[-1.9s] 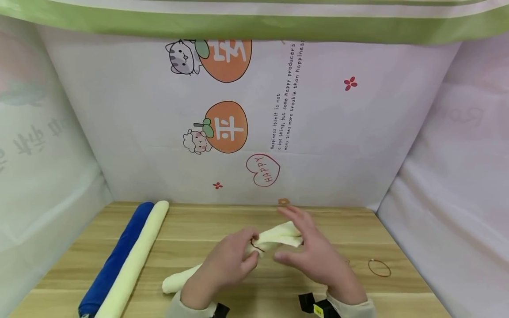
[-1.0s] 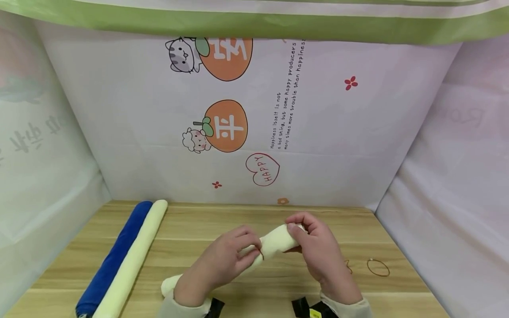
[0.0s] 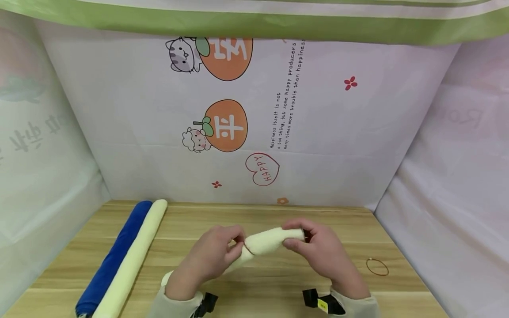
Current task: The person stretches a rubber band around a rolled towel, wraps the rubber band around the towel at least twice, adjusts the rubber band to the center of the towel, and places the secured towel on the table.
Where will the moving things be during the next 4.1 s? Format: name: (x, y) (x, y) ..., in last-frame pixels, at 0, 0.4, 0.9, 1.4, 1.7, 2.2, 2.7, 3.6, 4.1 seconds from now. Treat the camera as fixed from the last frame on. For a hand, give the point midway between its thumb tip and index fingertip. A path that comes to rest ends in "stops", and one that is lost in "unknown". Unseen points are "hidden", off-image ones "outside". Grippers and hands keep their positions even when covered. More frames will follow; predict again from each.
rolled pale yellow towel: (247, 250) (249, 247) (258, 249) (249, 246) (248, 240) (246, 242) (249, 244) (258, 248) (253, 245)
brown rubber band: (248, 248) (255, 247) (258, 254) (250, 249) (244, 244) (249, 242) (254, 243) (256, 258) (248, 249)
left hand: (249, 246) (262, 251) (261, 259) (261, 252) (256, 244) (257, 241) (261, 243) (257, 261) (264, 249)
right hand: (286, 237) (290, 227) (291, 227) (295, 222) (291, 221) (294, 225) (293, 223) (301, 221) (300, 219)

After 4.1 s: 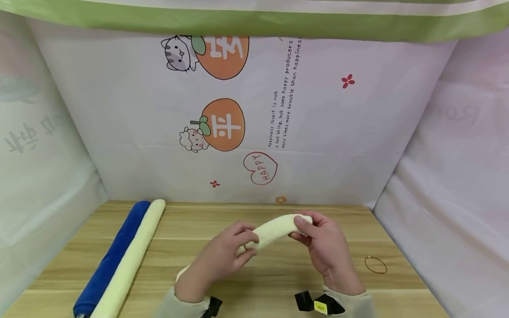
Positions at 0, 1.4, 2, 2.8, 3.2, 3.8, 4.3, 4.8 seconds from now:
brown rubber band: (246, 248) (254, 246) (256, 250) (256, 257) (253, 255) (241, 249) (242, 247) (252, 252)
left hand: (262, 249) (260, 249) (260, 253) (256, 258) (248, 259) (253, 246) (253, 248) (257, 254)
right hand: (298, 218) (297, 218) (299, 221) (300, 223) (320, 214) (298, 218) (301, 223) (308, 218)

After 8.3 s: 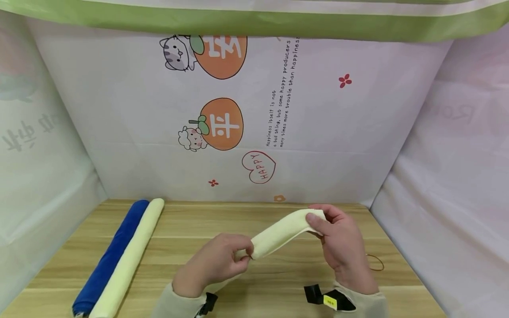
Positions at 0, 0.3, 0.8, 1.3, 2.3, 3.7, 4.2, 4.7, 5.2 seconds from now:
rolled pale yellow towel: (255, 248) (255, 252) (250, 247) (256, 235) (246, 228) (266, 215) (269, 209) (270, 205) (270, 203)
brown rubber band: (250, 256) (248, 263) (246, 248) (256, 235) (244, 228) (266, 215) (269, 209) (270, 205) (270, 202)
left hand: (253, 259) (249, 265) (261, 248) (243, 245) (195, 217) (249, 226) (256, 226) (255, 219) (254, 220)
right hand: (311, 213) (313, 211) (312, 211) (330, 207) (311, 223) (300, 220) (298, 223) (297, 215) (297, 212)

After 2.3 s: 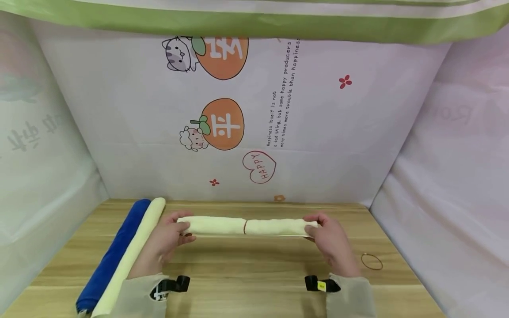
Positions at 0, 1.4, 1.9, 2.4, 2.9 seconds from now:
rolled pale yellow towel: (247, 227) (267, 214) (269, 209) (271, 204) (270, 203)
brown rubber band: (245, 227) (266, 214) (269, 209) (271, 204) (270, 202)
left hand: (196, 216) (250, 225) (257, 225) (256, 218) (254, 220)
right hand: (310, 222) (300, 219) (298, 222) (297, 214) (297, 212)

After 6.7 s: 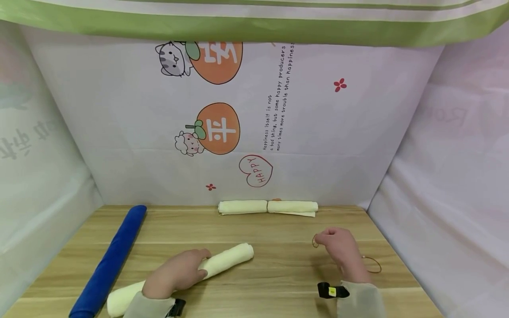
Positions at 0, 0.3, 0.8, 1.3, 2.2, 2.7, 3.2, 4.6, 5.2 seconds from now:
rolled pale yellow towel: (187, 276) (187, 276) (187, 276) (186, 276) (176, 280) (176, 280) (176, 280) (183, 280) (198, 265)
brown rubber band: (315, 242) (314, 241) (309, 235) (306, 242) (258, 255) (258, 251) (268, 245) (288, 231) (284, 236)
left hand: (215, 265) (214, 266) (214, 265) (213, 265) (262, 250) (257, 251) (263, 259) (229, 261) (235, 251)
right hand: (321, 241) (321, 240) (313, 233) (308, 234) (264, 256) (267, 254) (269, 242) (284, 228) (279, 232)

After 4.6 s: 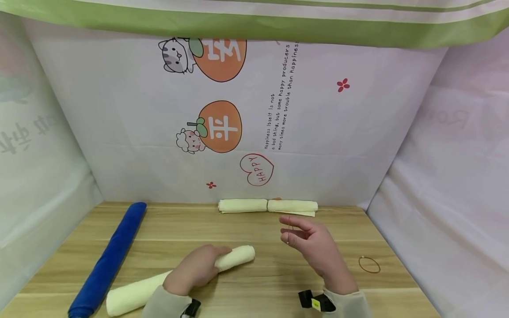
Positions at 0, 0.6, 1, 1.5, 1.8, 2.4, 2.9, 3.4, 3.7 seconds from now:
rolled pale yellow towel: (183, 278) (199, 263) (216, 260) (225, 262) (228, 260) (222, 266) (213, 261) (198, 245) (197, 241)
brown rubber band: (289, 231) (285, 236) (275, 238) (265, 247) (263, 248) (257, 253) (252, 249) (236, 240) (230, 248)
left hand: (230, 260) (236, 250) (244, 253) (251, 257) (256, 256) (262, 257) (252, 248) (229, 228) (223, 223)
right hand: (285, 227) (280, 231) (271, 237) (263, 248) (260, 249) (257, 256) (255, 250) (252, 269) (243, 292)

